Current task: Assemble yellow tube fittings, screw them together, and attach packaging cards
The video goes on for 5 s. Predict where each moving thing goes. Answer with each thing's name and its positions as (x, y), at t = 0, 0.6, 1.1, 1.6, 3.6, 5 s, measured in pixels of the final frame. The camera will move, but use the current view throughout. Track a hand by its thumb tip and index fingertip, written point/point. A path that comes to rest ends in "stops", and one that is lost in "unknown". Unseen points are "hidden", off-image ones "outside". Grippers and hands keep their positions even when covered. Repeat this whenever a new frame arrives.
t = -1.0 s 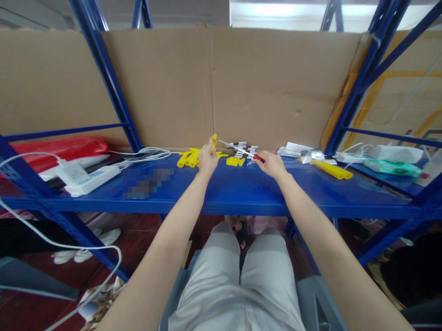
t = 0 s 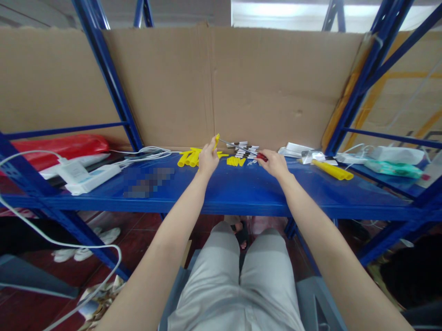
red-handled screwdriver: (260, 155) (259, 155) (260, 160) (265, 167) (269, 169) (272, 166)
yellow T-shaped tube handle: (215, 144) (216, 145) (220, 149) (218, 159) (223, 178) (224, 177)
left hand: (215, 148)/(215, 136) (216, 149)/(216, 137) (221, 149)/(224, 140) (225, 155)/(230, 146) (229, 171)/(228, 164) (229, 155)/(233, 155)
right hand: (255, 157)/(256, 156) (255, 157)/(255, 156) (257, 162)/(258, 162) (264, 169)/(263, 168) (269, 168)/(268, 167) (263, 156)/(262, 158)

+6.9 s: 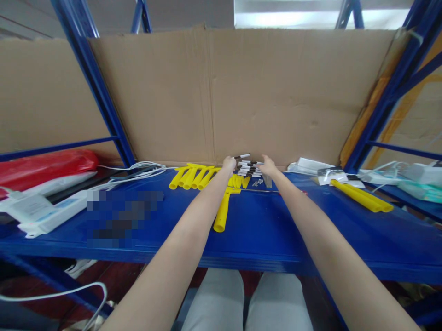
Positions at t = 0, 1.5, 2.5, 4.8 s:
yellow T-shaped tube handle: (224, 209) (224, 209) (225, 207) (208, 172)
black and white packaging card: (243, 158) (250, 164) (250, 160) (251, 151)
left hand: (235, 157)/(237, 155) (240, 178)/(243, 163) (232, 185)/(228, 188) (200, 156)/(204, 159)
right hand: (257, 165)/(259, 155) (257, 161)/(260, 154) (258, 159)/(263, 155) (262, 151)/(267, 157)

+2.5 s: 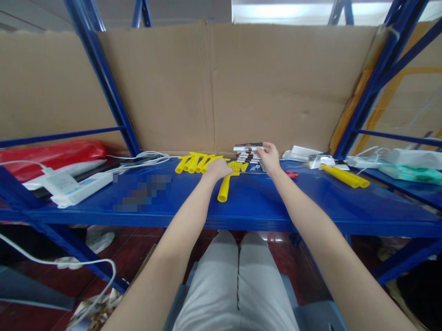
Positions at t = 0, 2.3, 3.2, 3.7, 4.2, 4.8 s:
yellow T-shaped tube handle: (226, 184) (211, 154) (220, 154) (242, 162) (243, 162) (246, 165)
black and white packaging card: (248, 147) (249, 138) (237, 149) stops
left hand: (232, 169)/(228, 172) (202, 143)/(206, 146) (221, 141)/(223, 149) (232, 154)/(232, 153) stops
right hand: (255, 145)/(260, 142) (259, 138)/(263, 144) (247, 143)/(252, 148) (244, 147)/(250, 152) stops

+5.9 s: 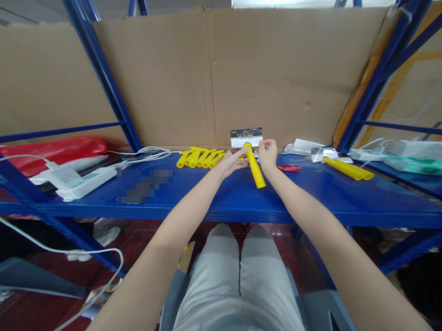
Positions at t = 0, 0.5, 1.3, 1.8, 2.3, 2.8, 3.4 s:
black and white packaging card: (247, 138) (244, 142) (247, 140) (247, 140) (237, 141) (238, 139) (241, 138)
left hand: (250, 149)/(248, 148) (252, 158)/(252, 158) (250, 155)/(245, 154) (251, 157)/(245, 140) (245, 152)/(233, 138) (248, 156)/(236, 137) (249, 160)/(239, 133)
right hand: (259, 140)/(261, 143) (258, 142)/(261, 141) (260, 142)/(261, 134) (260, 143)/(262, 136) (252, 141)/(254, 141) (240, 148)/(240, 143) (243, 153)/(243, 137)

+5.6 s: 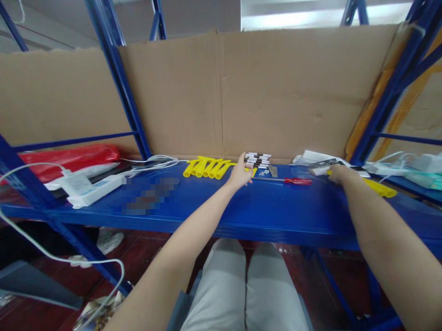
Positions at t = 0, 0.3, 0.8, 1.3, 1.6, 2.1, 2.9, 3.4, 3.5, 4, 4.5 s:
yellow T-shaped tube handle: (340, 174) (346, 178) (347, 179) (353, 183) stops
yellow T-shaped tube handle: (223, 170) (223, 170) (223, 170) (223, 170) (223, 170) (223, 170) (228, 163) (242, 150) (258, 154) (268, 164) (260, 170)
left hand: (251, 172)/(244, 151) (251, 173)/(244, 150) (251, 172)/(249, 156) (241, 169)/(246, 166) (227, 172)/(226, 165) (225, 176)/(224, 169) (226, 168)/(224, 164) (236, 158)/(236, 149) (245, 162)/(250, 150) (256, 176)/(263, 163) (255, 180)/(262, 161)
right hand: (331, 176)/(329, 173) (337, 174)/(335, 173) (334, 174)/(336, 171) (328, 169)/(329, 167) (311, 165)/(312, 161) (286, 164)/(283, 159) (284, 165)/(282, 158) (282, 155)/(279, 155) (286, 146)/(277, 152) (284, 149)/(278, 153) (267, 162)/(264, 166)

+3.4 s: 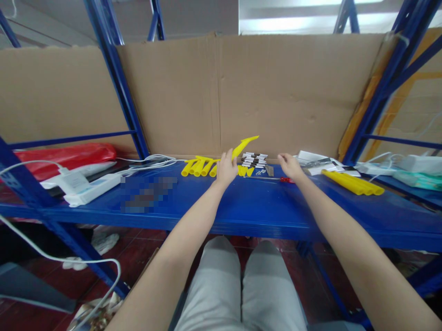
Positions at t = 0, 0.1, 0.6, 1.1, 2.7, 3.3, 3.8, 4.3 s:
yellow T-shaped tube handle: (239, 149) (254, 152) (264, 163) (256, 168) hidden hidden (253, 176) (253, 176)
left hand: (233, 158)/(234, 149) (242, 161)/(247, 150) (253, 175)/(259, 163) (252, 179)/(258, 160) unknown
right hand: (278, 155)/(275, 155) (281, 146)/(273, 152) (280, 149)/(274, 153) (264, 162)/(261, 165) (267, 171)/(264, 173) (266, 171)/(264, 172) (269, 172)/(265, 172) (268, 172)/(268, 170)

